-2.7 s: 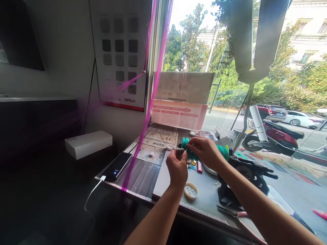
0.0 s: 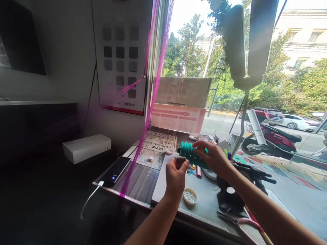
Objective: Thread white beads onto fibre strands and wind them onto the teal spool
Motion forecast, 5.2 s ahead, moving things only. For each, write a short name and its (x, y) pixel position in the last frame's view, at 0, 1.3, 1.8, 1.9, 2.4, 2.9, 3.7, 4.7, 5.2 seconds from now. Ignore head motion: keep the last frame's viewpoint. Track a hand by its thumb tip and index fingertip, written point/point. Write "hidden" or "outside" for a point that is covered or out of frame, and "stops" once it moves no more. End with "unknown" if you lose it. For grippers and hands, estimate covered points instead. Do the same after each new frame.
thin clear fibre strand: (191, 155) (158, 156) (165, 181) (167, 181) (172, 181) (182, 177) (182, 175) (191, 183) (198, 156)
left hand: (190, 160)/(189, 161) (159, 154)/(163, 158) (163, 165)/(168, 163) (168, 170)/(170, 162) (171, 173)/(175, 170) (187, 191)/(189, 192) (177, 169)/(181, 176) (198, 188)/(194, 186) (197, 162)/(197, 164)
right hand: (196, 148)/(194, 147) (194, 160)/(194, 155) (166, 189)/(164, 199) (167, 188)/(167, 203) (173, 190)/(171, 195) (183, 173)/(181, 174) (193, 179)/(195, 192) (195, 185)/(196, 191) (202, 147)/(201, 150)

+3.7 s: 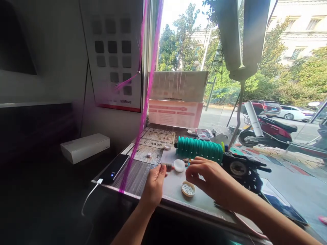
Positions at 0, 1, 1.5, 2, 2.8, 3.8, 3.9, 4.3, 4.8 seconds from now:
thin clear fibre strand: (176, 170) (186, 177) (192, 150) (191, 151) (180, 152) (159, 164) (171, 172) (196, 184) (194, 174)
left hand: (170, 165)/(175, 171) (191, 182)/(189, 180) (191, 156)/(191, 158) (192, 154)/(192, 155) (176, 150)/(183, 158) (158, 163)/(166, 170) (171, 173)/(179, 185) (198, 181)/(198, 193) (197, 172)/(199, 177)
right hand: (186, 173)/(189, 186) (190, 179)/(190, 184) (195, 141)/(195, 144) (192, 147)/(193, 147) (200, 149)/(201, 146) (159, 237)/(160, 244) (164, 234)/(166, 244) (200, 186)/(202, 192) (195, 176)/(194, 177)

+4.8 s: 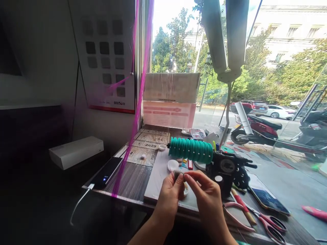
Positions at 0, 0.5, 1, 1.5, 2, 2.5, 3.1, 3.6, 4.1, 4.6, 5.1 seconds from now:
thin clear fibre strand: (183, 175) (186, 179) (186, 176) (189, 149) (188, 152) (184, 152) (177, 174) (178, 174) (185, 178) (195, 151) (195, 149)
left hand: (185, 172)/(188, 177) (189, 184)/(188, 183) (190, 178)/(187, 181) (189, 152)/(189, 155) (189, 155)/(190, 158) (184, 155)/(184, 156) (188, 182)/(190, 176) (185, 181)/(185, 178) (187, 182)/(184, 185) (193, 158)/(193, 162) (196, 151)/(196, 154)
right hand: (184, 176)/(183, 177) (190, 179)/(190, 186) (194, 176)/(192, 182) (189, 143)/(189, 147) (189, 148)/(190, 149) (188, 149)/(190, 147) (177, 172)/(176, 174) (178, 171)/(179, 177) (188, 179)/(190, 187) (197, 143)/(198, 146) (196, 146)/(196, 149)

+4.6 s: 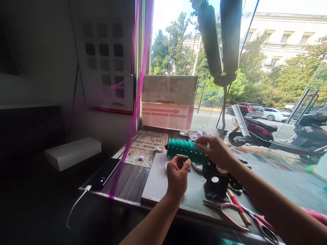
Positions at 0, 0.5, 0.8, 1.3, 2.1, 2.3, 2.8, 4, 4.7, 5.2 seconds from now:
thin clear fibre strand: (192, 152) (192, 151) (192, 151) (191, 153) (172, 159) (182, 173) (177, 177) (198, 152) (197, 154) (185, 156)
left hand: (190, 159)/(190, 163) (192, 152)/(192, 155) (192, 153)/(192, 154) (192, 156)/(193, 159) (173, 159)/(179, 168) (180, 173)/(184, 184) (186, 181)/(192, 190) (198, 155)/(197, 157) (198, 157)/(199, 161) (184, 155)/(189, 163)
right hand: (194, 145)/(194, 148) (192, 148)/(193, 150) (192, 148)/(193, 151) (191, 150)/(193, 151) (201, 150)/(200, 152) (186, 170)/(185, 174) (176, 174)/(177, 179) (201, 145)/(200, 150) (198, 152)/(199, 153) (200, 151)/(200, 153)

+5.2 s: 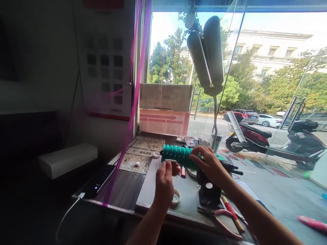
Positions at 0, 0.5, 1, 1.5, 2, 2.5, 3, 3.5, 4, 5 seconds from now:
thin clear fibre strand: (176, 161) (169, 184) (180, 185) (188, 171) (195, 158) (196, 157) (195, 159) (184, 168) (177, 188) (188, 184)
left hand: (174, 160)/(179, 167) (178, 182)/(184, 193) (183, 189)/(181, 190) (191, 175)/(188, 178) (195, 160)/(194, 162) (197, 161)/(197, 164) (197, 162)/(198, 163) (184, 168)/(190, 178) (191, 188)/(194, 197) (196, 193)/(191, 194)
right hand: (190, 156)/(191, 157) (169, 181)/(169, 185) (183, 184)/(185, 193) (190, 168)/(191, 170) (195, 151)/(196, 155) (197, 154)/(198, 156) (196, 157)/(197, 156) (203, 156)/(201, 158) (178, 186)/(178, 190) (189, 182)/(189, 187)

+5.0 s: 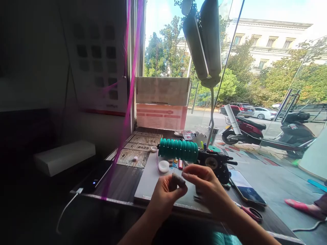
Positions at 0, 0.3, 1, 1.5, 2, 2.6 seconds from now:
thin clear fibre strand: (182, 177) (181, 175) (187, 183) (188, 181) (195, 150) (195, 155)
left hand: (190, 186)/(186, 187) (190, 189)/(187, 182) (188, 188)/(188, 189) (191, 182)/(187, 185) (198, 153)/(197, 155) (197, 157)/(198, 159)
right hand: (183, 175)/(184, 179) (182, 174)/(183, 180) (195, 183)/(191, 189) (194, 181)/(192, 183) (195, 145)/(194, 148) (196, 152)/(195, 149)

